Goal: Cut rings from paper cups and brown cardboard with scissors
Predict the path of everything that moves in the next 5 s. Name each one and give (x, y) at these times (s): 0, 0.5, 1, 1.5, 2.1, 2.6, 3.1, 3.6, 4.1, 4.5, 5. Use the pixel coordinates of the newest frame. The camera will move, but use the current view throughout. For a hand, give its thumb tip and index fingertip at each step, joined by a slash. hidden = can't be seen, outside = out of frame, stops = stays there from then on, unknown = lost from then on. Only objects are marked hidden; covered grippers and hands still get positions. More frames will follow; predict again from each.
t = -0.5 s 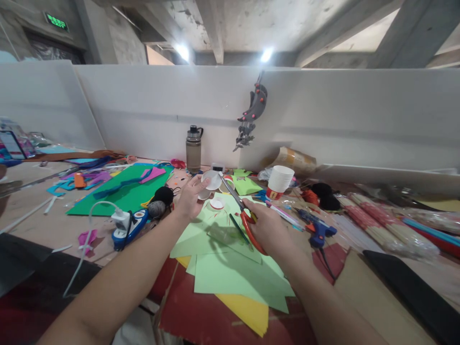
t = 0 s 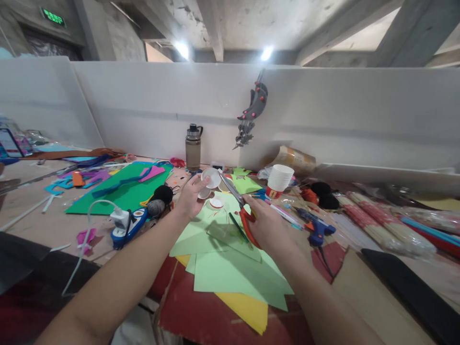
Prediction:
red and yellow handled scissors: (242, 206) (242, 205) (243, 205) (243, 205) (244, 206) (243, 206) (254, 216) (254, 222) (255, 233) (255, 233) hidden
white paper cup bottom: (211, 178) (211, 178) (211, 177) (212, 179) (212, 178) (212, 177) (225, 192) (241, 203) (249, 199) (247, 201) (244, 204)
white paper cup bottom: (203, 193) (204, 192) (203, 193) (203, 192) (203, 193) (203, 191) (213, 203) (225, 210) (230, 194) (234, 200) (237, 203)
left hand: (211, 177)/(209, 175) (212, 177)/(209, 175) (211, 177)/(209, 174) (212, 178)/(210, 175) (211, 179)/(213, 177) (210, 178)/(212, 176) (224, 191)/(224, 189) (231, 200)/(235, 196) (235, 200)/(237, 187) (237, 201)/(240, 194) (240, 207)/(245, 194)
right hand: (249, 212)/(241, 198) (249, 212)/(242, 197) (249, 211)/(243, 196) (248, 212)/(242, 198) (249, 211)/(243, 197) (248, 212)/(242, 198) (260, 221)/(259, 217) (235, 211)/(239, 192) (241, 207)/(248, 184) (237, 211)/(244, 187) (234, 213)/(239, 192)

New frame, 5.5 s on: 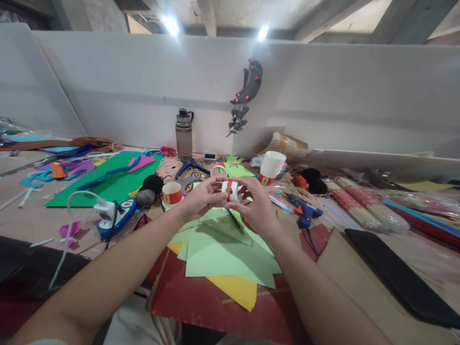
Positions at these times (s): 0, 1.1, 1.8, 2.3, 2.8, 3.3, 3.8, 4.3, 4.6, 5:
red and yellow handled scissors: hidden (244, 205) (238, 197) (231, 202) (230, 203) stops
white paper cup bottom: (234, 191) (210, 166) (193, 159) (198, 164) (199, 166) (199, 165) (200, 165) (202, 162) stops
white paper cup bottom: (226, 190) (201, 182) (194, 168) (197, 174) stops
left hand: (229, 195)/(231, 180) (202, 166)/(200, 167) (194, 159)/(195, 157) (199, 167)/(193, 164) (202, 167)/(195, 165) (202, 167)/(195, 166) (202, 167)/(196, 166) (197, 163)/(195, 166) stops
right hand: (225, 202)/(231, 179) (251, 211)/(248, 210) (231, 203)/(228, 192) (225, 207)/(228, 212) (223, 208)/(224, 213) (223, 208)/(224, 213) (224, 207)/(224, 212) (223, 212)/(224, 213) (221, 212)/(226, 214) (219, 211)/(225, 212)

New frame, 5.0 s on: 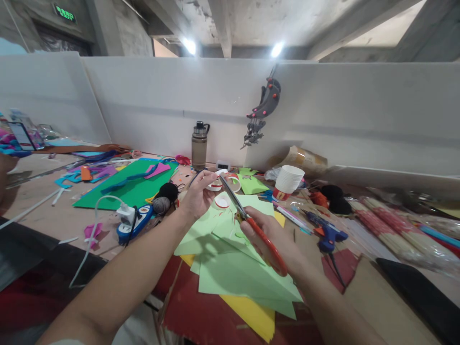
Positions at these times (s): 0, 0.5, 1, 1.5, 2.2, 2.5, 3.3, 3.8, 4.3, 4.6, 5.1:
red and yellow handled scissors: (245, 216) (246, 214) (245, 214) (247, 215) (259, 215) (262, 220) (257, 224) (254, 224) (252, 224) (253, 224) (262, 215)
white paper cup bottom: (221, 173) (222, 174) (222, 174) (222, 175) (218, 173) (215, 177) (213, 182) (212, 182) (210, 182) (209, 182) (221, 177)
white paper cup bottom: (214, 187) (215, 188) (215, 188) (215, 188) (209, 186) (208, 189) (207, 192) (206, 192) (205, 192) (205, 192) (211, 186)
left hand: (216, 174)/(213, 177) (219, 176)/(214, 180) (218, 176)/(214, 179) (218, 176)/(213, 181) (210, 168)/(217, 174) (208, 172)/(214, 180) (204, 179)/(212, 183) (203, 178)/(211, 184) (202, 178)/(210, 185) (201, 177)/(210, 184) (216, 178)/(215, 176)
right hand: (237, 224)/(242, 226) (236, 226)/(240, 226) (237, 220)/(240, 226) (237, 220)/(241, 227) (255, 219)/(255, 231) (257, 223)/(250, 233) (252, 226)/(249, 238) (246, 227)/(257, 244) (243, 229)/(247, 240) (242, 236)/(247, 236) (260, 218)/(263, 219)

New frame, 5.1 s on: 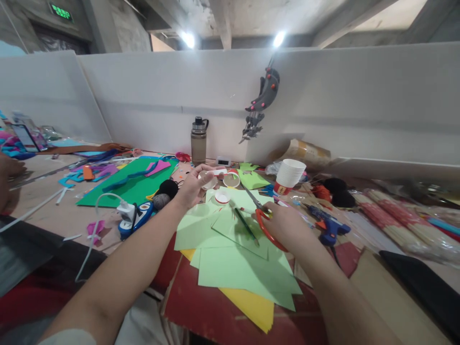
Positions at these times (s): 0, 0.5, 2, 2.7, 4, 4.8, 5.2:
red and yellow handled scissors: (259, 209) (260, 230) stops
white paper cup bottom: (218, 172) (230, 181) (246, 193) (244, 195) (249, 197) stops
white paper cup bottom: (209, 182) (217, 186) (231, 205) (236, 198) (240, 196) stops
left hand: (213, 173)/(213, 172) (231, 188)/(224, 182) (238, 191)/(237, 194) (239, 188)/(241, 187) (238, 189)/(245, 183) stops
right hand: (259, 212)/(263, 214) (258, 203)/(256, 204) (250, 200)/(244, 183) (246, 206)/(245, 202) (252, 208)/(247, 185) (247, 206)/(248, 186) (247, 206)/(247, 190)

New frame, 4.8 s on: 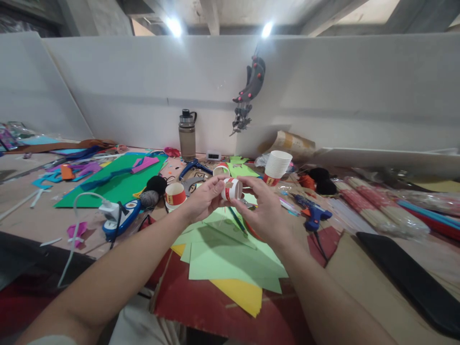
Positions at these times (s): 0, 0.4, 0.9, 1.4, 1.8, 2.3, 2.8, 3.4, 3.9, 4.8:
white paper cup bottom: (236, 190) (236, 191) (237, 190) (235, 190) (234, 190) (222, 180) (234, 185) (233, 184) stops
left hand: (225, 180)/(231, 178) (227, 182)/(233, 180) (227, 183)/(234, 178) (226, 184)/(236, 177) (229, 187)/(238, 178) (214, 173)/(234, 176) (228, 185)/(238, 174) (235, 193)/(240, 183) (233, 190)/(237, 180) (233, 191)/(233, 179)
right hand: (235, 199)/(235, 180) (235, 199)/(234, 183) (237, 198)/(234, 181) (233, 198)/(235, 177) (232, 199)/(233, 177) (234, 196)/(240, 176) (235, 194)/(237, 175) (239, 193)/(234, 190) stops

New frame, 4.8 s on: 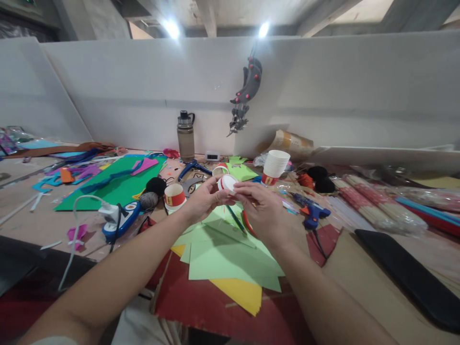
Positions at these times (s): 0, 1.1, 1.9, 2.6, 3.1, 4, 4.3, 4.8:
left hand: (231, 192)/(232, 179) (231, 201)/(234, 176) (230, 202)/(233, 179) (232, 202)/(234, 178) (233, 202)/(236, 180) (223, 182)/(226, 179) (219, 181)/(226, 182) (223, 181)/(229, 186)
right hand: (239, 192)/(233, 192) (232, 198)/(233, 175) (231, 200)/(229, 179) (232, 199)/(233, 178) (233, 199)/(230, 179) (236, 189)/(241, 174) (245, 183)/(241, 182) (231, 195)/(233, 177)

